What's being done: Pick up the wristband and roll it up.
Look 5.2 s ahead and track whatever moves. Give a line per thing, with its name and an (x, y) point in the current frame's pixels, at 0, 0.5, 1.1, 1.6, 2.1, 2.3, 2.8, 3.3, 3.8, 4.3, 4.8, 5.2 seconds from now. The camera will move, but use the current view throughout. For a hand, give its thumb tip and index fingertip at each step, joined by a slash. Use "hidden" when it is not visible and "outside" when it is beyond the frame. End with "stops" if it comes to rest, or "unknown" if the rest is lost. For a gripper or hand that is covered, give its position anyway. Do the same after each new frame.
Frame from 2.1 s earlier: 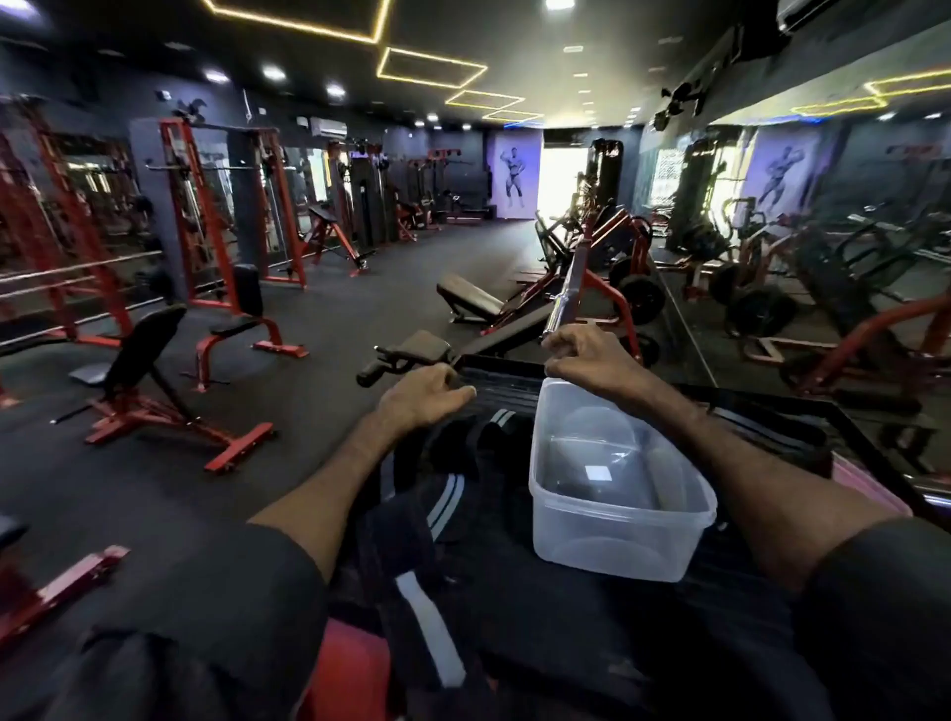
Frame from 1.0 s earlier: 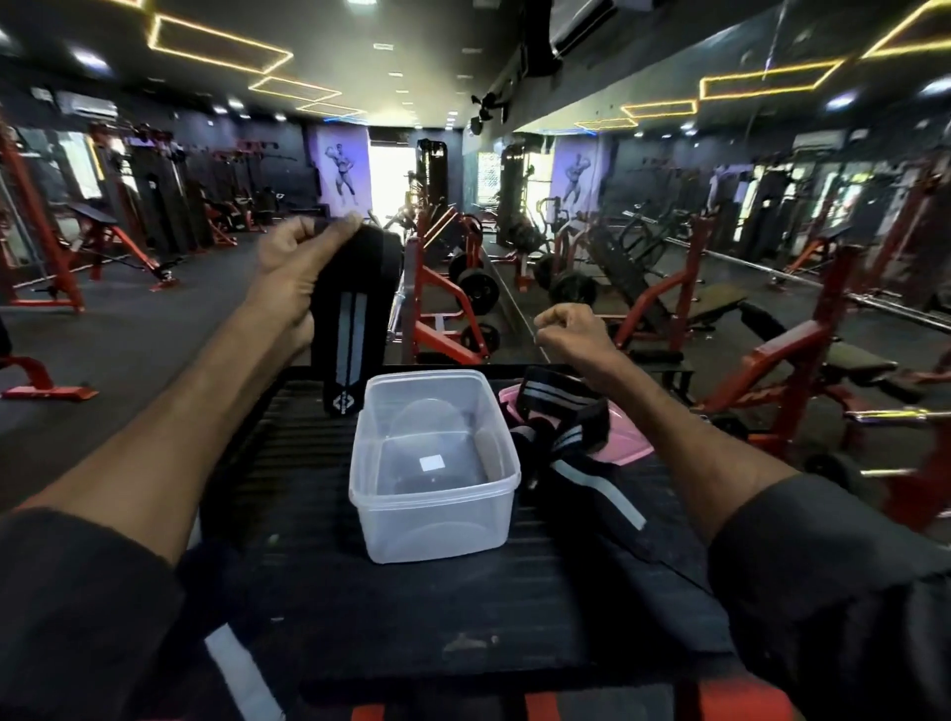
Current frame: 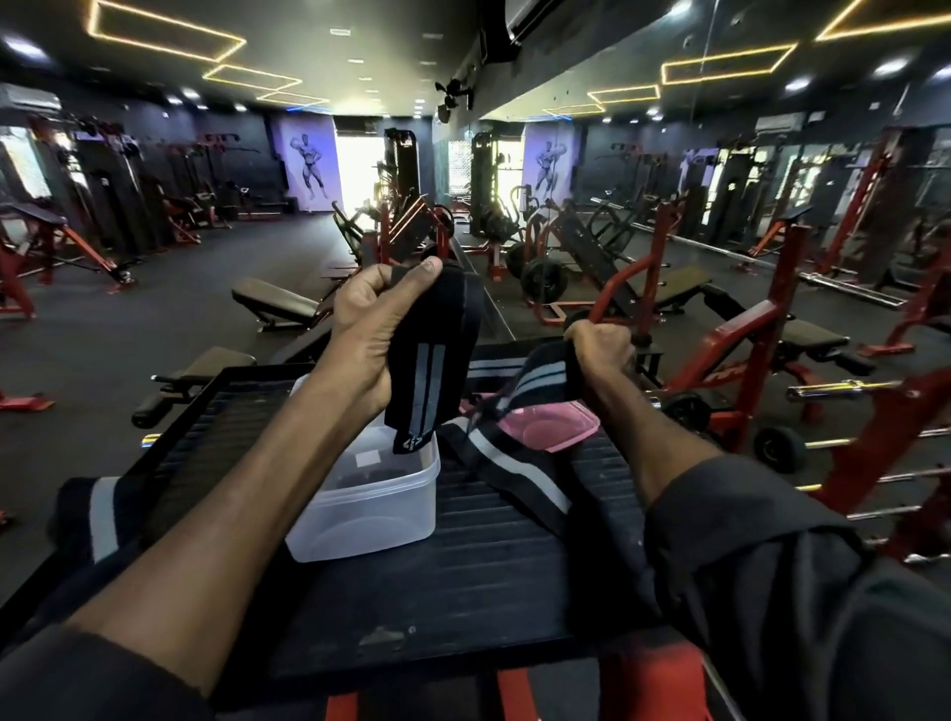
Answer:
black wristband with two grey stripes: (431, 354) (463, 402) (467, 485) (436, 439) (477, 537) stops
black wristband with two grey stripes: (532, 379) (567, 488) (527, 575) (496, 512) (482, 441) (433, 408) (394, 314) (479, 508) (502, 534) (534, 528) (540, 532) (530, 542)
left hand: (439, 266)/(426, 277) (458, 302)/(452, 315) (445, 391)/(448, 403) (405, 344)/(430, 356) (513, 371)/(485, 318) (457, 281)/(443, 264) (423, 92)/(423, 144) (475, 370)/(488, 396) (505, 396)/(513, 427) (552, 408)/(552, 399) (552, 425)/(551, 412) (549, 442)/(546, 418)
right hand: (574, 329)/(577, 331) (615, 453)/(605, 444) (532, 517)/(532, 469) (552, 366)/(555, 382) (510, 285)/(521, 300) (453, 227)/(471, 240) (476, 82)/(459, 34) (496, 358)/(494, 340) (518, 366)/(515, 362) (561, 410)/(564, 396) (585, 406)/(576, 400) (583, 424)/(574, 431)

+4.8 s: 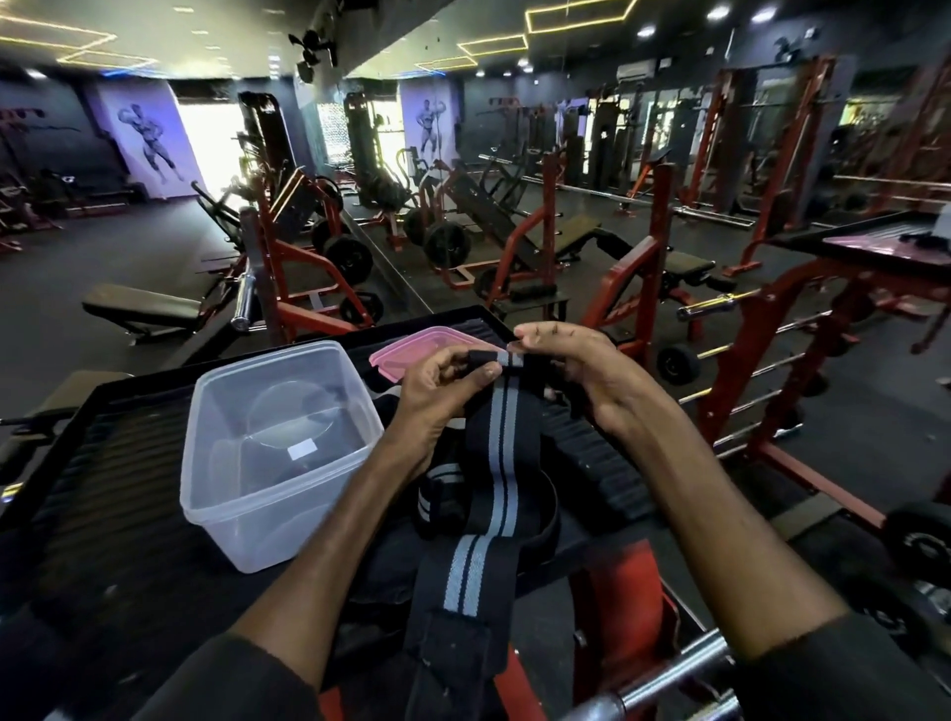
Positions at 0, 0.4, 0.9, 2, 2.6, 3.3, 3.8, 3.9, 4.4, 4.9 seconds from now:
black wristband with two grey stripes: (499, 476) (494, 488) (498, 491) (487, 490) (482, 497) (453, 521) (461, 538) (466, 549) (463, 551) (443, 533)
left hand: (493, 372)/(489, 360) (492, 389)/(485, 365) (495, 405)/(492, 385) (486, 428)/(482, 396) (480, 438)/(478, 402) (448, 469)/(435, 420) (436, 480)/(440, 465) (441, 493)/(442, 471) (445, 530)/(424, 474) (428, 512)/(424, 482)
right hand: (521, 347)/(511, 343) (522, 364)/(514, 374) (520, 403)/(517, 382) (507, 415)/(501, 391) (505, 414)/(499, 397) (475, 423)/(459, 433) (469, 464)/(463, 432) (475, 486)/(473, 447) (465, 475)/(459, 471) (456, 518)/(453, 468)

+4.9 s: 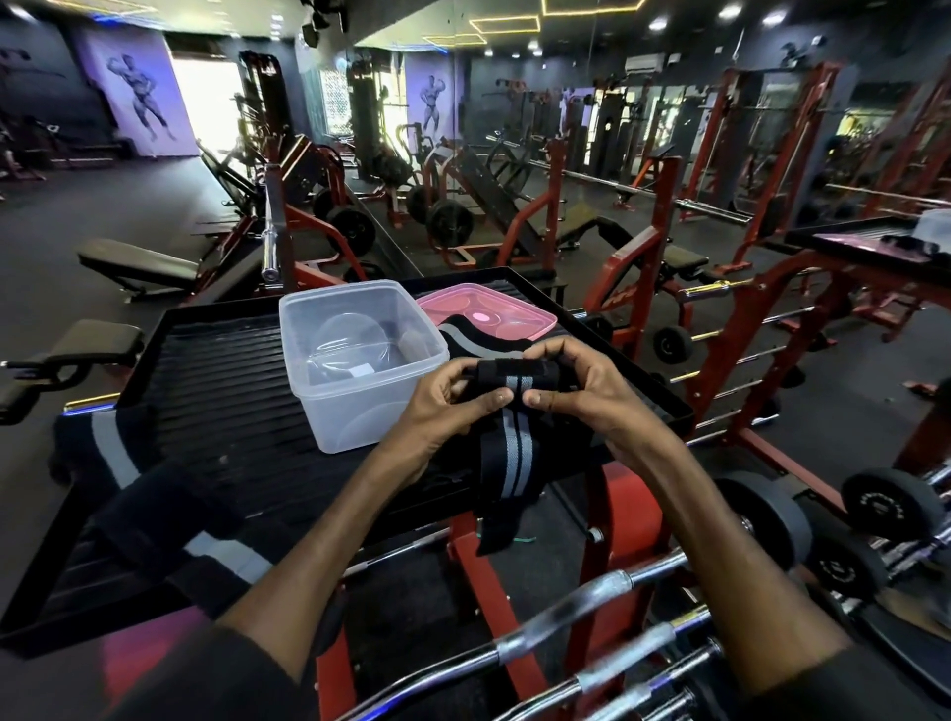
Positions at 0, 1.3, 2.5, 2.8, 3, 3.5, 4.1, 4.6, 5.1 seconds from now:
black wristband with two grey stripes: (516, 412) (502, 390) (502, 391) (497, 375) (497, 370) (490, 381) (449, 398) (381, 350) (428, 404)
left hand: (505, 394)/(500, 374) (491, 388)/(487, 348) (499, 409)/(489, 371) (492, 413)/(478, 350) (486, 391)/(488, 359) (492, 422)/(473, 354) (444, 448)/(432, 374) (380, 399)/(367, 332) (295, 378)/(303, 370)
right hand: (528, 400)/(525, 363) (513, 379)/(510, 348) (523, 400)/(515, 347) (508, 390)/(506, 362) (510, 398)/(512, 355) (502, 381)/(493, 347) (445, 420)/(443, 382) (385, 387)/(377, 333) (429, 414)/(429, 370)

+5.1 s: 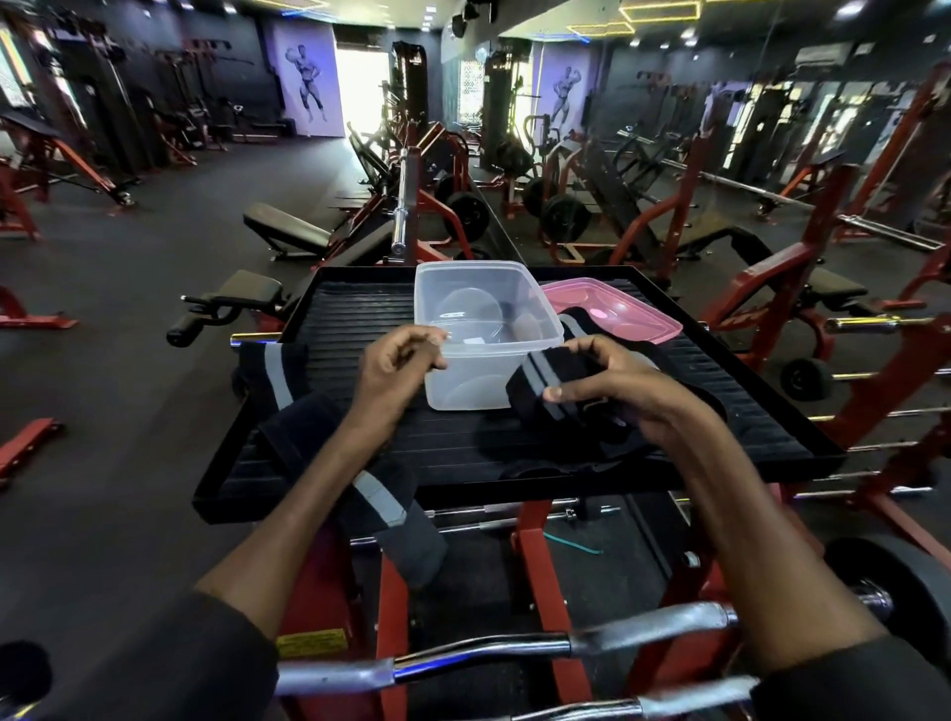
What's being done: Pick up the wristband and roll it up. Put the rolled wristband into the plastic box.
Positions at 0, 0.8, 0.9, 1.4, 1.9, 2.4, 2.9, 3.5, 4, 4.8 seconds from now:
black wristband with two grey stripes: (624, 431) (624, 431) (624, 431) (624, 431) (649, 403) (783, 385) (871, 299) (716, 388) (687, 402) (687, 394)
black wristband with two grey stripes: (547, 387) (480, 347) (470, 348) (463, 381) (455, 386) stops
clear plastic box: (481, 330) (438, 287) (432, 301) (431, 313) stops
left hand: (434, 340)/(441, 334) (396, 292)/(403, 291) (394, 296)/(403, 303) (388, 323)/(380, 294) (549, 320)/(557, 294) (635, 337)/(622, 314) (709, 286)/(728, 265) (615, 323)/(598, 314) (605, 336)/(603, 328) (607, 345)/(600, 323)
right hand: (551, 396)/(554, 354) (484, 374)/(485, 313) (476, 374)/(474, 320) (446, 404)/(485, 304) (611, 411)/(585, 370) (695, 309)/(704, 293) (758, 151)/(762, 137) (634, 305)/(632, 300) (623, 330)/(621, 325) (624, 321)/(616, 336)

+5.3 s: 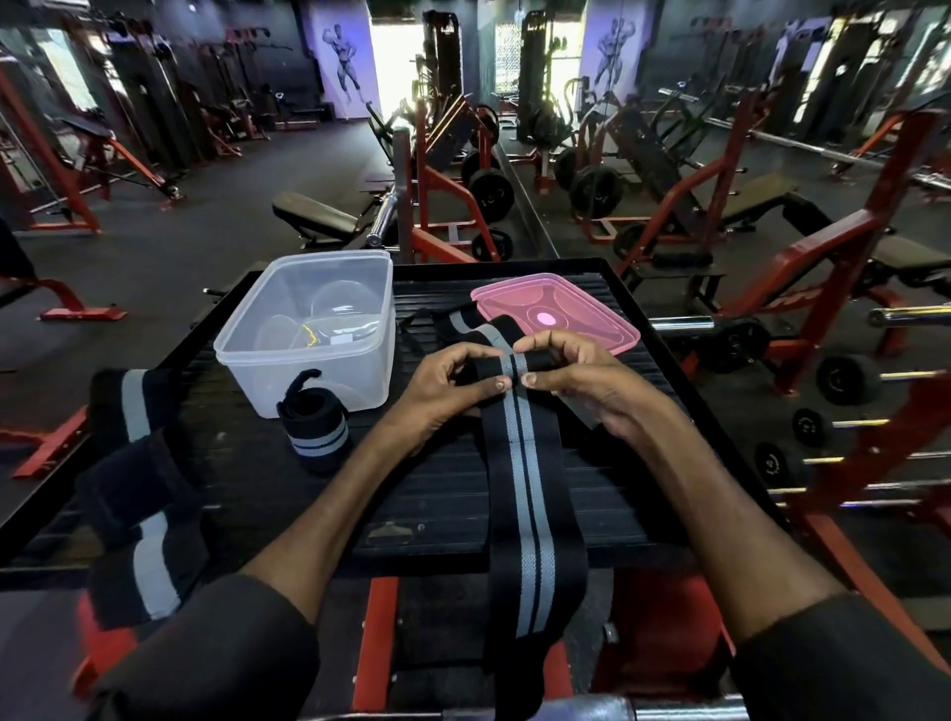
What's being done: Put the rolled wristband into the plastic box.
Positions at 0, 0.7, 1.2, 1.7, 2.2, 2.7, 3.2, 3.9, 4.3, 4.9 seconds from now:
black wristband with two grey stripes: (523, 468) (526, 475) (521, 468) (523, 453) (517, 439) (516, 422) (519, 412) (514, 398) (509, 391) (514, 384)
left hand: (506, 383)/(503, 358) (507, 395)/(509, 375) (510, 406)/(503, 370) (509, 408)/(503, 375) (511, 398)/(512, 367) (513, 408)/(497, 367) (508, 391)/(505, 369) (508, 391)/(501, 349) (508, 396)/(498, 355) (503, 379)/(502, 352)
right hand: (524, 379)/(515, 351) (523, 386)/(518, 368) (521, 362)/(518, 386) (527, 386)/(520, 361) (522, 381)/(520, 371) (525, 372)/(515, 348) (522, 368)/(519, 348) (525, 349)/(509, 358) (533, 372)/(516, 339) (525, 389)/(518, 350)

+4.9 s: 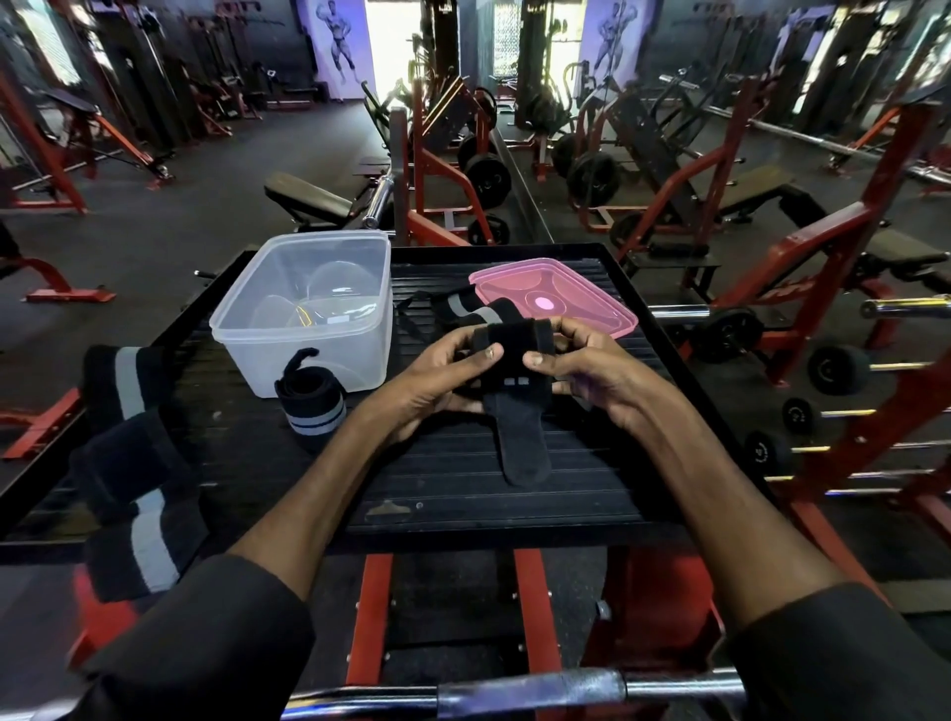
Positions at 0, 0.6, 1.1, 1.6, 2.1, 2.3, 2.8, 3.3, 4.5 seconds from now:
black wristband with two grey stripes: (514, 364) (511, 352) (508, 343) (511, 349) (513, 334) (505, 336) (494, 377) (400, 378) (331, 284)
black wristband with two grey stripes: (312, 403) (312, 403) (312, 403) (312, 403) (312, 403) (312, 403) (312, 403) (311, 399) (266, 289)
left hand: (503, 360)/(501, 333) (505, 372)/(497, 319) (507, 368)/(498, 332) (513, 388)/(501, 328) (508, 373)/(490, 313) (502, 371)/(490, 318) (450, 355)/(441, 318) (307, 390)/(243, 346) (284, 305)/(255, 279)
right hand: (524, 370)/(518, 331) (520, 340)/(514, 335) (527, 369)/(518, 314) (530, 367)/(527, 324) (525, 341)/(511, 324) (504, 343)/(506, 324) (468, 414)/(488, 367) (387, 424)/(397, 359) (329, 312)/(331, 262)

